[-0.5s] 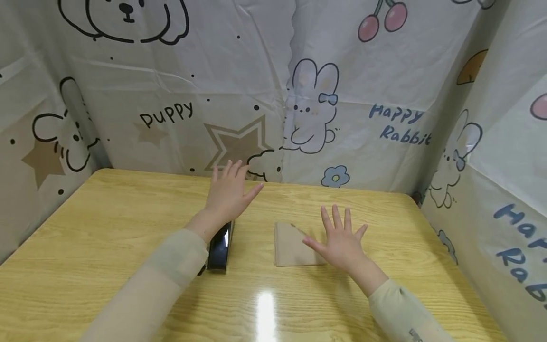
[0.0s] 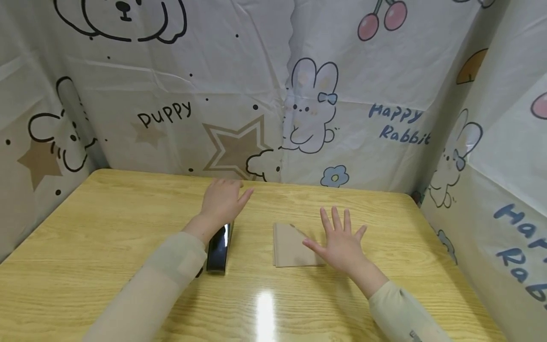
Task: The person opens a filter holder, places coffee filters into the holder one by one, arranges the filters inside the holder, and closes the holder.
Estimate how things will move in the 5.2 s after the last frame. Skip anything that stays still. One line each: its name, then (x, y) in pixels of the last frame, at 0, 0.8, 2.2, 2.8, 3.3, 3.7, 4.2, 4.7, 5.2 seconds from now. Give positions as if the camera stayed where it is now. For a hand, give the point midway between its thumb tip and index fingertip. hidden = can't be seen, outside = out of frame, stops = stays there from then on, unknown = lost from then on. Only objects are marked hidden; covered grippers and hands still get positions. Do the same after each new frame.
black filter holder with translucent lid: (220, 236) (222, 240) (221, 249) (232, 250) (240, 254) (248, 256) (253, 256) (249, 256) (250, 252)
left hand: (243, 188) (239, 205) (239, 217) (241, 219) (245, 225) (250, 228) (255, 224) (254, 231) (260, 226)
right hand: (306, 222) (302, 223) (302, 227) (300, 228) (290, 226) (289, 225) (275, 227) (264, 237) (261, 247)

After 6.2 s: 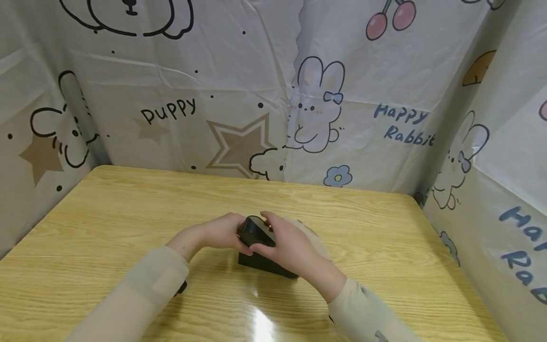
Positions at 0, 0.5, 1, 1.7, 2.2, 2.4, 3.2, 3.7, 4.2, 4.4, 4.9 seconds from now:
black filter holder with translucent lid: (260, 253) (263, 253) (260, 252) (252, 251) (248, 248) (247, 246) (244, 240) (240, 238) stops
left hand: (252, 244) (250, 244) (247, 249) (234, 248) (230, 243) (230, 241) (228, 236) (224, 233) stops
right hand: (252, 228) (256, 226) (268, 228) (276, 229) (282, 228) (283, 227) (285, 223) (290, 222) (294, 224) (295, 225) (301, 227)

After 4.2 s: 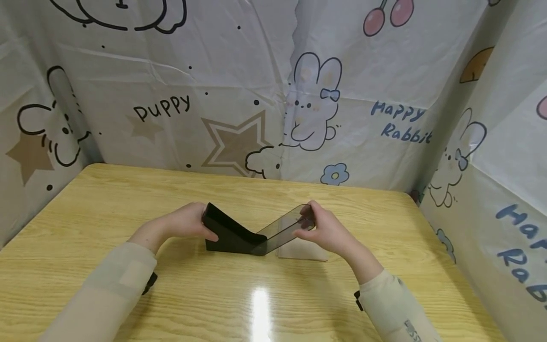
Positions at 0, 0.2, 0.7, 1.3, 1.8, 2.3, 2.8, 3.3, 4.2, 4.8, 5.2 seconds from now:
black filter holder with translucent lid: (236, 237) (235, 236) (235, 236) (234, 236) (234, 237) (234, 237) (236, 237) (243, 236) (251, 236) stops
brown paper coffee filter: (297, 243) (297, 243) (297, 243) (298, 240) (302, 234) (326, 205) (317, 177) (295, 175) (276, 191) (269, 197) (267, 201)
left hand: (218, 233) (218, 231) (218, 231) (218, 231) (218, 231) (219, 231) (219, 231) (226, 230) (234, 229) stops
right hand: (290, 223) (292, 223) (297, 226) (306, 234) (312, 230) (332, 203) (332, 180) (312, 181) (291, 196) (285, 202) (282, 205)

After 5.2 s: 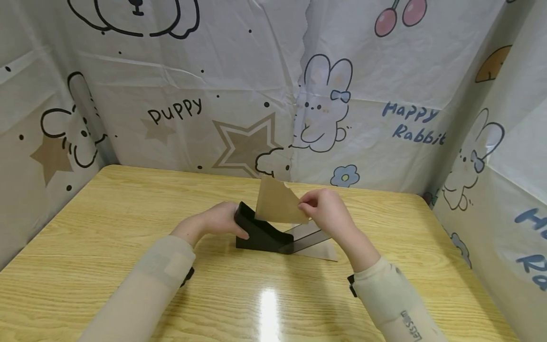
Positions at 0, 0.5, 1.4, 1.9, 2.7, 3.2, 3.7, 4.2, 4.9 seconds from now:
brown paper coffee filter: (278, 202) (274, 208) (267, 219) (265, 223) stops
right hand: (292, 206) (286, 211) (278, 221) (276, 226) (273, 228) (291, 201) (338, 204) (316, 234) (326, 227)

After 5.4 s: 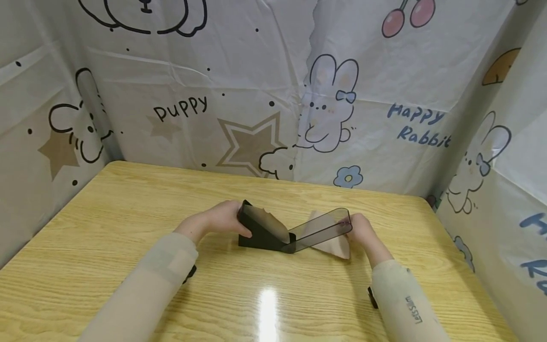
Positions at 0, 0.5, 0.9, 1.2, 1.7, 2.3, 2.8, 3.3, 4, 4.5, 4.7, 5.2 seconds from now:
brown paper coffee filter: (328, 236) (336, 233) (350, 221) (356, 216) (358, 195) (346, 181) (312, 185) (289, 193) (276, 203) (270, 214) (269, 216) (267, 219)
right hand: (334, 226) (341, 224) (352, 214) (359, 206) (366, 189) (357, 176) (325, 182) (301, 191) (287, 201) (278, 212) (276, 214) (274, 218)

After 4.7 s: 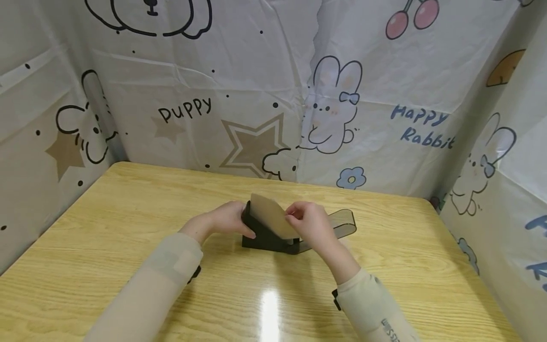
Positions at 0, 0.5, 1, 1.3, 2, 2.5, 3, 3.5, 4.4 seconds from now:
brown paper coffee filter: (344, 245) (344, 245) (344, 245) (344, 245) (344, 245) (344, 245) (344, 245) (332, 236) (352, 209)
right hand: (280, 215) (278, 219) (275, 223) (275, 224) (301, 196) (349, 201) (329, 236) (338, 232) (354, 210)

